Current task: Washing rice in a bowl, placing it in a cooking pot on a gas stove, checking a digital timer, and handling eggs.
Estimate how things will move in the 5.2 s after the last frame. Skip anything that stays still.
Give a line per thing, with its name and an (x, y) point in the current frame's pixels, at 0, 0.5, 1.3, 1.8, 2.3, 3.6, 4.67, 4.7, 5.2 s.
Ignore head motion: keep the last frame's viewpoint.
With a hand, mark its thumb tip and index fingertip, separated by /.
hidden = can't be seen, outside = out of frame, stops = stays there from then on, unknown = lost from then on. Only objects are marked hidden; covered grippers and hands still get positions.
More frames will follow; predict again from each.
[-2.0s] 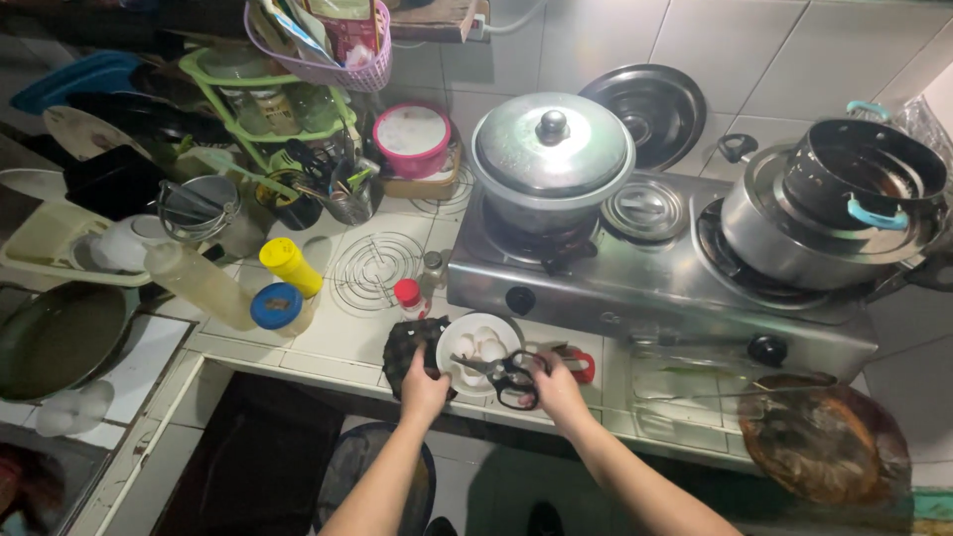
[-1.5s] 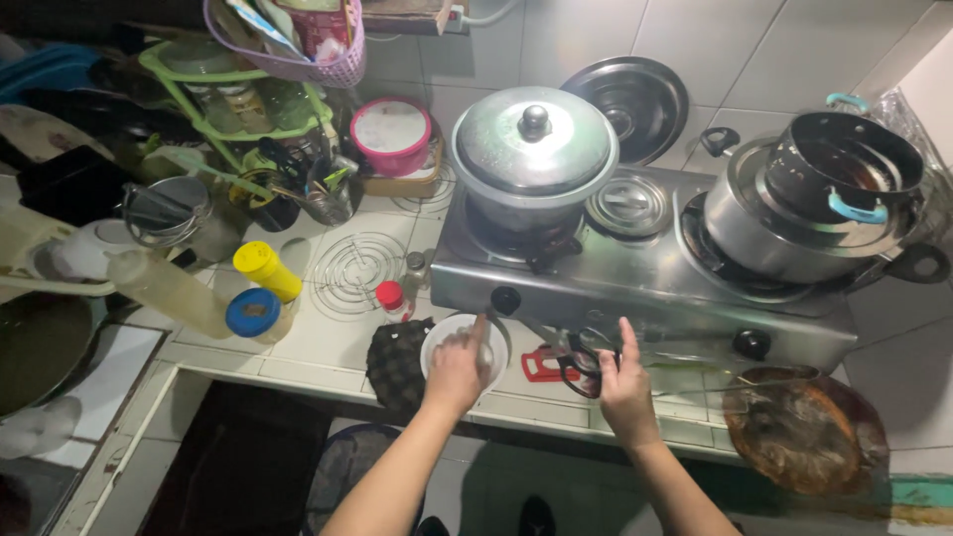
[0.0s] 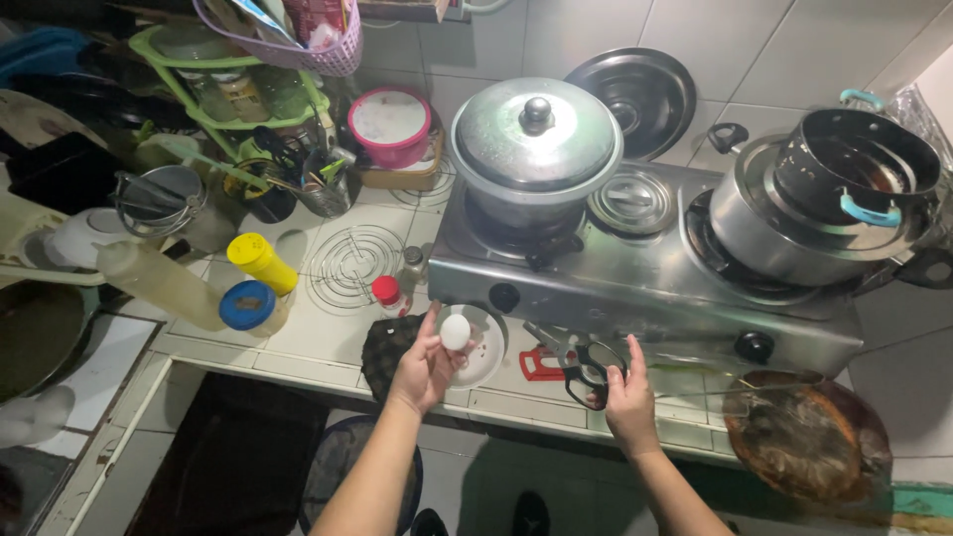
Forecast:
black-handled kitchen scissors: (578, 362) (573, 363) (571, 364) (570, 364) (565, 370) (546, 371) stops
white egg: (454, 331) (463, 341) (466, 344) (472, 343) (467, 354) stops
left hand: (439, 335)/(437, 301) (461, 348)/(437, 308) (464, 351)/(437, 297) (471, 344)/(445, 292) (471, 369)/(456, 307) (400, 358)/(385, 328) (516, 362)/(513, 322) (522, 360)/(519, 321) (572, 377)/(561, 344)
right hand: (611, 368)/(630, 335) (606, 372)/(625, 338) (602, 374)/(621, 339) (601, 371)/(620, 336) (596, 377)/(613, 343) (569, 394)/(593, 360) (671, 424)/(676, 389) (683, 419)/(689, 386) (859, 282)/(846, 313)

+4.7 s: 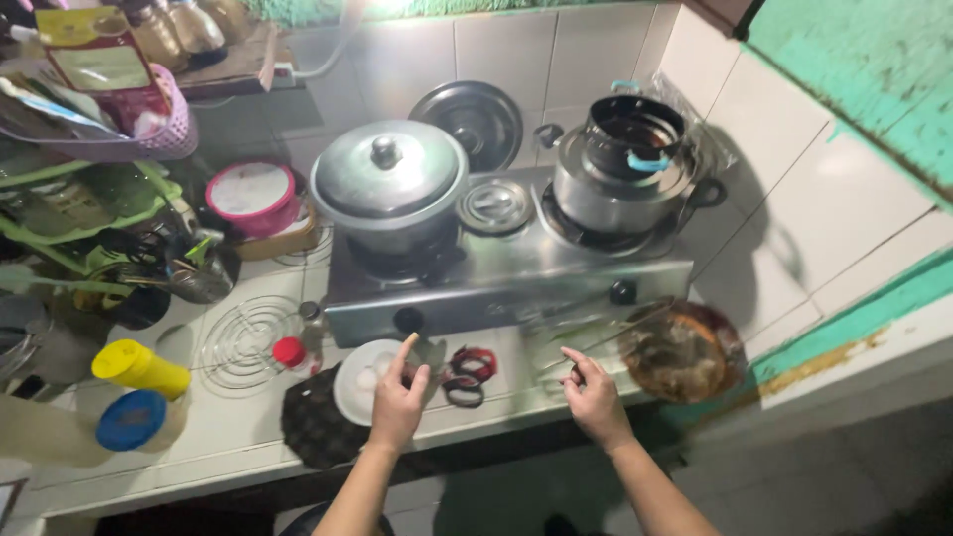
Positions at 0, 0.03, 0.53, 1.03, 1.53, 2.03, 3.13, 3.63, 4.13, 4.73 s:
small black pot with blue handles: (634, 136) (634, 136) (634, 136) (634, 136) (634, 136) (634, 136) (643, 135) (656, 140) (651, 140) (644, 131)
left hand: (427, 370)/(414, 336) (431, 367)/(419, 334) (478, 367)/(461, 342) (486, 366)/(472, 343) (484, 370)/(470, 347) (480, 373)/(466, 350) (479, 371)/(466, 350) (493, 328)/(485, 305) (533, 170)/(526, 143) (589, 78)/(556, 70)
right hand: (572, 379)/(567, 348) (580, 371)/(576, 342) (671, 223)/(673, 249) (618, 301)/(621, 283) (616, 294)/(610, 291) (619, 293)/(611, 284) (674, 155)/(667, 179) (723, 150)/(722, 172) (720, 142)/(734, 136) (717, 129)/(735, 115)

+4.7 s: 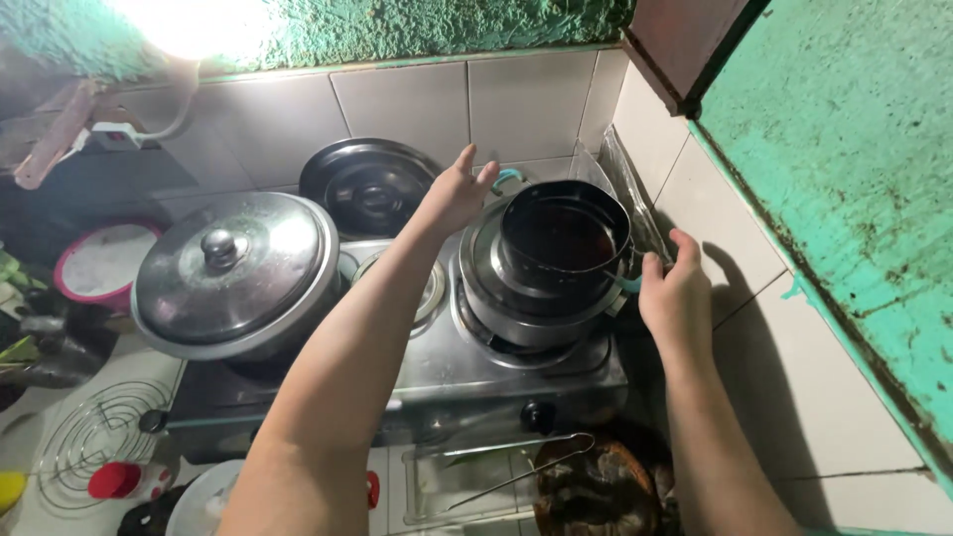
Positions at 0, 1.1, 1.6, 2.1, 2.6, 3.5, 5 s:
small black pot with blue handles: (564, 238) (525, 308) (426, 414) (404, 388) (403, 383) (411, 386) (411, 386)
metal tongs: (515, 463) (515, 463) (515, 463) (515, 463) (515, 463) (515, 463) (536, 308)
flat steel pot lid: (524, 275) (524, 275) (524, 275) (524, 275) (524, 275) (524, 275) (550, 266)
left hand: (498, 166)/(467, 145) (408, 203)/(390, 203) (286, 369)/(297, 351) (291, 378)/(322, 380) (282, 399)/(319, 389) (277, 409)/(312, 399) (257, 455)/(284, 425)
right hand: (651, 252)/(678, 232) (628, 324)/(653, 289) (526, 399)/(537, 376) (490, 369)/(507, 371) (497, 377)/(511, 360) (560, 484)/(531, 449) (536, 315)/(513, 334)

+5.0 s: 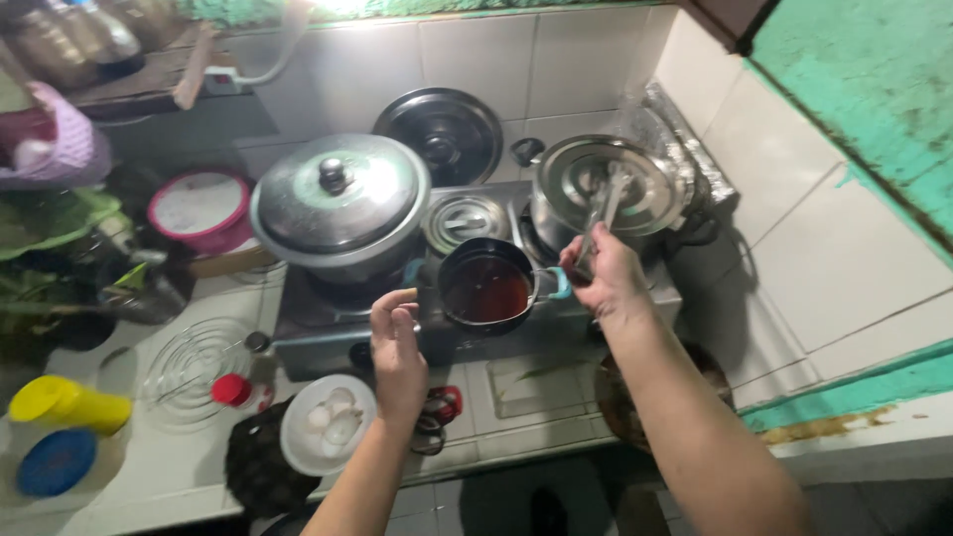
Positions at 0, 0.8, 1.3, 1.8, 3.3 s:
metal tongs: (599, 220) (562, 265) (456, 345) (329, 435) outside
flat steel pot lid: (608, 186) (522, 197) (377, 288) (207, 433) outside
left hand: (400, 310)/(412, 295) (307, 370)/(325, 352) (202, 494)/(216, 463) outside outside
right hand: (601, 224)/(581, 240) (585, 308)/(565, 312) (504, 388)/(484, 394) (335, 503)/(325, 517) outside

